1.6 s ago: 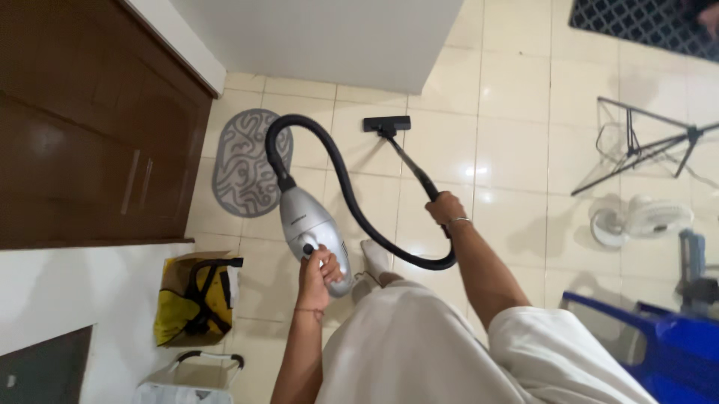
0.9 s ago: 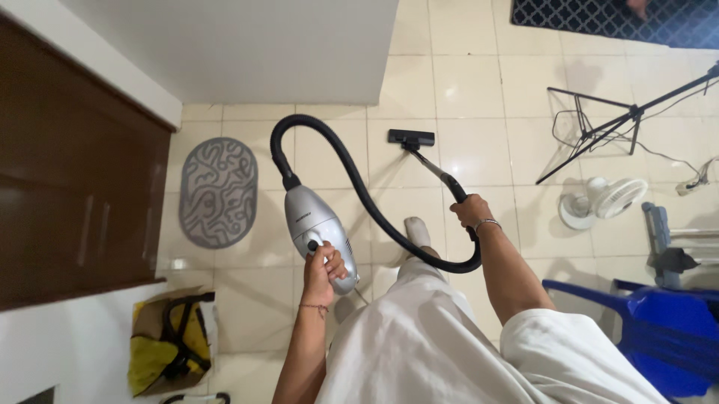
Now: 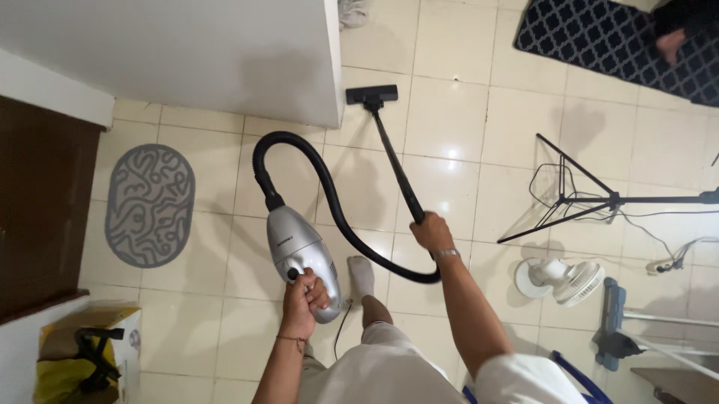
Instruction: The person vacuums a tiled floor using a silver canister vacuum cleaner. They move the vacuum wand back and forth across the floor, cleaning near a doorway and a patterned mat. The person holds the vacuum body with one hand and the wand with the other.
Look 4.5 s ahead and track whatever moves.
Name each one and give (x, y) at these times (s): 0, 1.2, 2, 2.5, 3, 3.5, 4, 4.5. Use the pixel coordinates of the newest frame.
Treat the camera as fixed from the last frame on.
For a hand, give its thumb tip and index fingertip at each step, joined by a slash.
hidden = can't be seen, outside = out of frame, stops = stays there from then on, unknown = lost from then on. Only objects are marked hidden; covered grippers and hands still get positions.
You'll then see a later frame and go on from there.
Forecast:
silver vacuum cleaner body: (299, 256) (235, 343) outside outside (28, 375) outside outside (88, 357)
black vacuum wand with floor head: (395, 163) (363, 239) (205, 294) (164, 242) (104, 225) (84, 238) (174, 286) (242, 253)
left hand: (311, 276)/(307, 288) (248, 361)/(242, 375) outside outside (57, 382)/(53, 400) outside outside (104, 369)/(97, 381)
right hand: (413, 224)/(420, 225) (383, 299)/(390, 297) (243, 332)/(256, 327) (189, 278)/(203, 281) (116, 261)/(131, 261) (104, 288)/(119, 290) (181, 337)/(189, 342) (244, 306)/(253, 310)

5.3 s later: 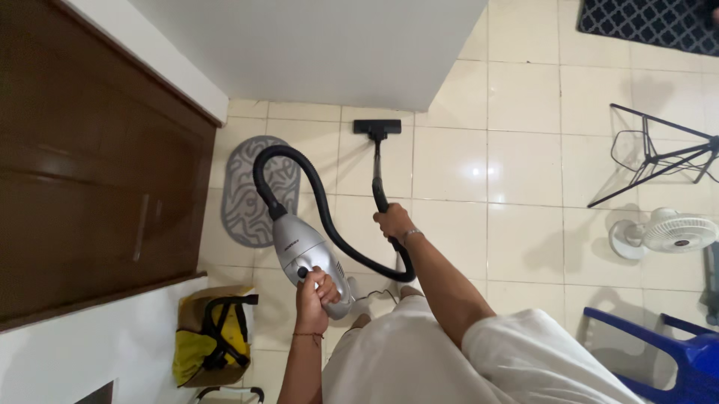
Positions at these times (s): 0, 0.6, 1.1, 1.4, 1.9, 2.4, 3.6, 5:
silver vacuum cleaner body: (307, 259) (313, 253) (382, 217) (434, 197) (478, 161) (476, 142) (475, 240) (322, 369)
black vacuum wand with floor head: (377, 175) (417, 192) (500, 171) (517, 128) (522, 115) (499, 58) (505, 183) (353, 198)
left hand: (321, 273)/(318, 283) (329, 265)/(323, 275) (396, 230)/(391, 240) (446, 208)/(442, 218) (494, 174)/(489, 185) (491, 155)/(487, 165) (491, 244)/(490, 260) (338, 374)/(342, 392)
right hand: (375, 216)/(381, 220) (431, 234)/(438, 238) (509, 214)/(514, 215) (529, 171)/(537, 167) (552, 160)/(558, 160) (514, 99)/(523, 98) (559, 220)/(559, 212) (388, 222)/(392, 215)

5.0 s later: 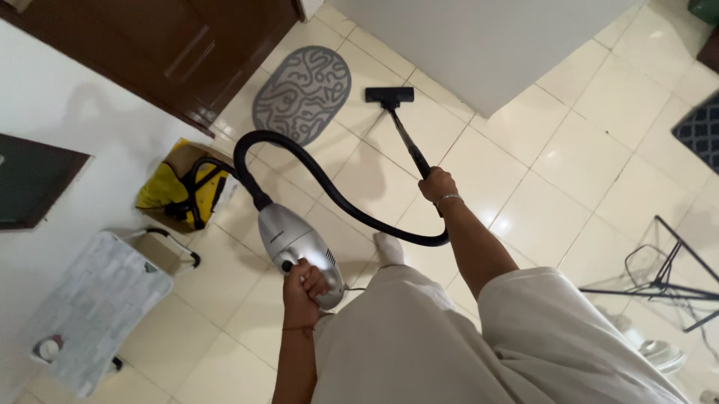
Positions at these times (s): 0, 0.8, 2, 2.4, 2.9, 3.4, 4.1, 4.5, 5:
silver vacuum cleaner body: (297, 251) (267, 219) (214, 201) (225, 193) (244, 171) (266, 170) (364, 194) (442, 191) (470, 189)
black vacuum wand with floor head: (408, 141) (385, 192) (368, 188) (369, 170) (383, 100) (413, 159) (505, 221) (559, 177) (573, 189)
left hand: (308, 264)/(301, 281) (273, 238)/(266, 245) (222, 221)/(214, 229) (232, 213)/(224, 222) (252, 191)/(241, 200) (273, 191)/(264, 198) (366, 213)/(357, 219) (445, 209)/(436, 215) (474, 205)/(464, 212)
right hand: (424, 182)/(431, 180) (397, 247)/(403, 244) (374, 242)/(381, 241) (372, 220)/(380, 217) (382, 143)/(390, 144) (414, 207)/(425, 207) (493, 266)/(498, 270) (538, 219)/(550, 223) (565, 243)/(572, 244)

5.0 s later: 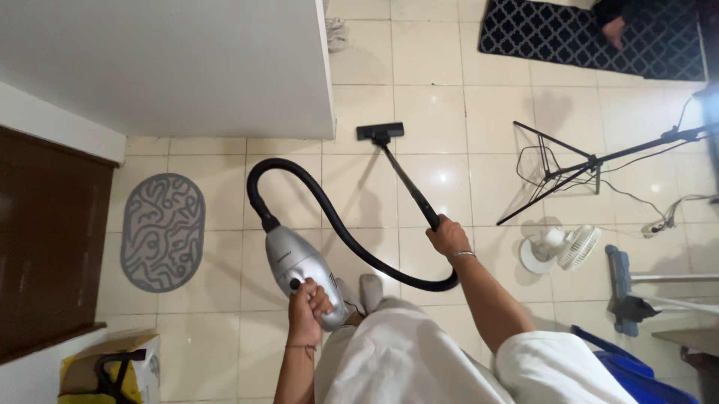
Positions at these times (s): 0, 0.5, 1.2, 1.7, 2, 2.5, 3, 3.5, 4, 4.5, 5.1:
silver vacuum cleaner body: (301, 273) (317, 231) (353, 193) (358, 194) (349, 232) (305, 360) outside outside outside outside outside
black vacuum wand with floor head: (407, 182) (396, 136) (396, 107) (380, 73) (399, 117) (380, 225) (284, 273) (233, 239) (215, 248) (195, 275) (172, 226)
left hand: (314, 283)/(309, 296) (332, 243)/(330, 254) (368, 200)/(368, 211) (371, 202)/(372, 210) (363, 241)/(363, 251) (320, 366)/(320, 378) outside outside outside outside outside
right hand: (429, 231)/(437, 226) (424, 179)/(432, 173) (431, 152)/(436, 147) (403, 114)/(410, 113) (425, 157)/(431, 154) (420, 259)/(425, 255) (327, 290)/(333, 283) (269, 261)/(278, 257) (244, 274)/(253, 271) (223, 300)/(236, 295) (185, 264)/(198, 264)

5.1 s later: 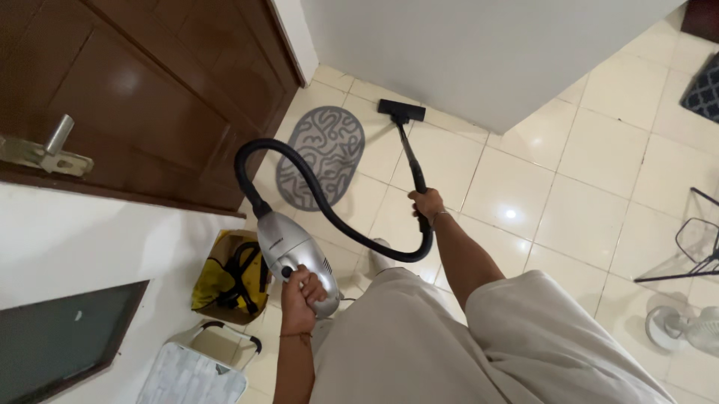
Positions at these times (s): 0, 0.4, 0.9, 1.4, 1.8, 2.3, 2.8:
silver vacuum cleaner body: (294, 259) (292, 230) (329, 226) (422, 215) (477, 212) (505, 190) (550, 166)
black vacuum wand with floor head: (411, 157) (423, 182) (479, 226) (550, 224) (587, 206) (603, 197) (613, 106)
left hand: (307, 271)/(303, 282) (307, 240)/(305, 250) (346, 222)/(343, 231) (437, 230)/(436, 234) (493, 229)/(493, 233) (519, 206)/(518, 214) (563, 183)/(564, 188)
right hand: (409, 195)/(413, 199) (430, 225)/(438, 229) (482, 270)/(492, 272) (541, 266)/(544, 272) (585, 253)/(593, 257) (611, 246)/(619, 244) (619, 150)/(626, 149)

